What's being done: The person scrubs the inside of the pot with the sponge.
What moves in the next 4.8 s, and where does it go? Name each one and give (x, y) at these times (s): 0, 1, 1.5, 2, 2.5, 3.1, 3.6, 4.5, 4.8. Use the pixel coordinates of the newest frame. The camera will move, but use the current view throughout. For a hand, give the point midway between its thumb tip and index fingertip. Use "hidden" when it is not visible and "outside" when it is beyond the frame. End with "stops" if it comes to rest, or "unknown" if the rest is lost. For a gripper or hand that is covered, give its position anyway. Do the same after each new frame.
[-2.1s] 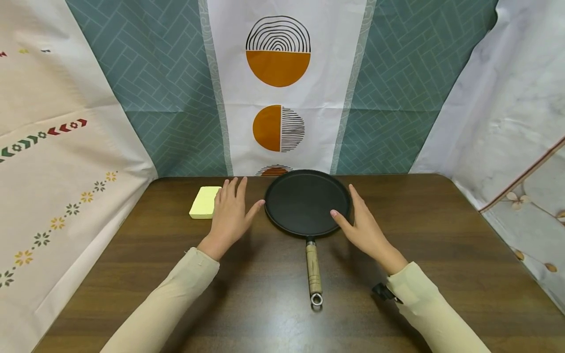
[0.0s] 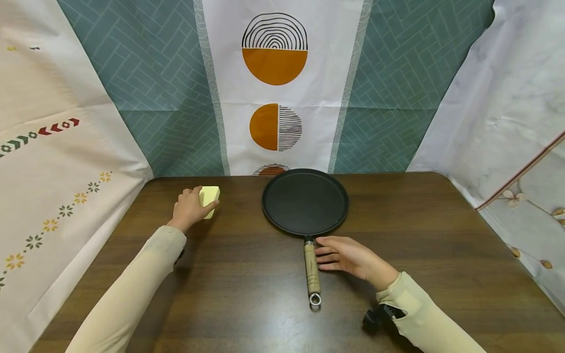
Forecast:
yellow sponge: (207, 201) (205, 200) (212, 196) (228, 188) (254, 185) (278, 187) (287, 193) (291, 202) (292, 204)
left hand: (204, 195) (206, 200) (212, 198) (227, 190) (253, 187) (276, 191) (284, 198) (288, 208) (289, 210)
right hand: (314, 242) (312, 251) stops

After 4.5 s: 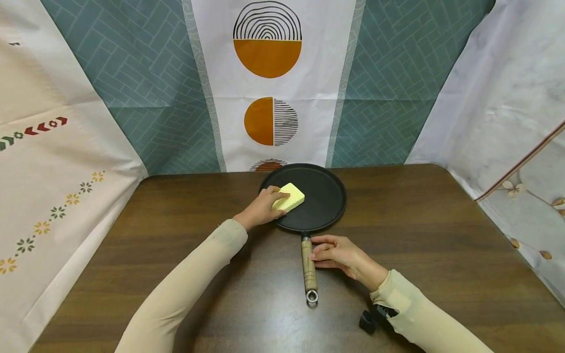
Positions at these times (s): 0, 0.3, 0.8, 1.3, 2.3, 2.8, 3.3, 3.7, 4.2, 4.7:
yellow sponge: (288, 198) (289, 200) (291, 202) (296, 205) (310, 209) (316, 208) (321, 205) (325, 202) (327, 197) (328, 193)
left hand: (286, 204) (286, 206) (288, 208) (294, 212) (308, 217) (314, 215) (319, 211) (322, 208) (325, 203) (327, 199)

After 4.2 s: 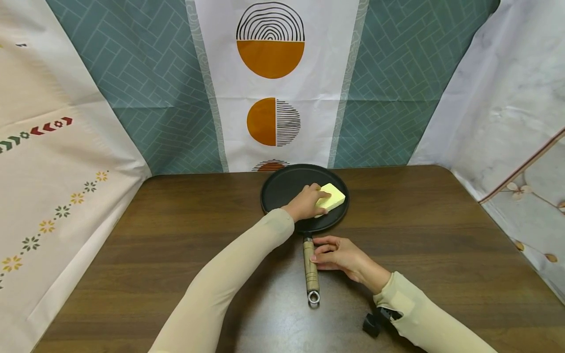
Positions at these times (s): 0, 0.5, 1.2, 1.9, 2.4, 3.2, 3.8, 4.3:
yellow sponge: (329, 198) (330, 194) (330, 189) (319, 180) (312, 178) (301, 177) (296, 177) (292, 177)
left hand: (327, 204) (329, 200) (330, 193) (321, 183) (314, 181) (303, 180) (298, 179) (294, 180)

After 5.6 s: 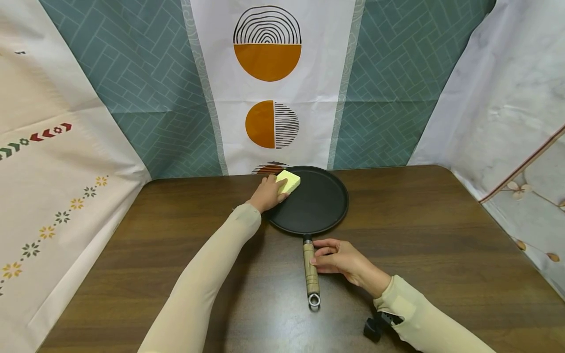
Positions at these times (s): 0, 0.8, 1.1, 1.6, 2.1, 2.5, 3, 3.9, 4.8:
yellow sponge: (285, 183) (286, 192) (287, 194) (290, 200) (294, 205) (299, 208) (308, 209) (325, 208) (333, 202)
left hand: (285, 187) (286, 197) (286, 200) (290, 207) (295, 213) (299, 214) (308, 217) (325, 216) (333, 209)

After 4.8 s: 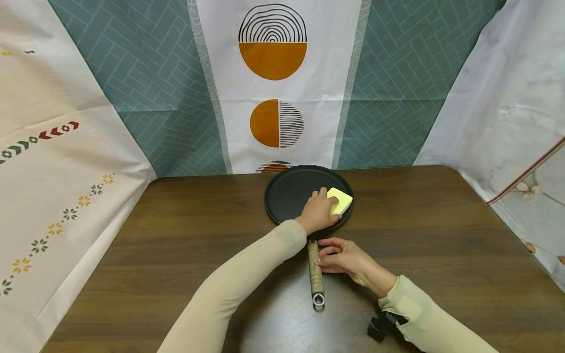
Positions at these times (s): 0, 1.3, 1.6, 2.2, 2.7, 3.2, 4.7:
yellow sponge: (337, 202) (316, 184) (308, 183) (297, 183) (291, 185) (285, 185) (274, 181)
left hand: (337, 209) (318, 186) (311, 185) (298, 186) (293, 187) (287, 188) (275, 184)

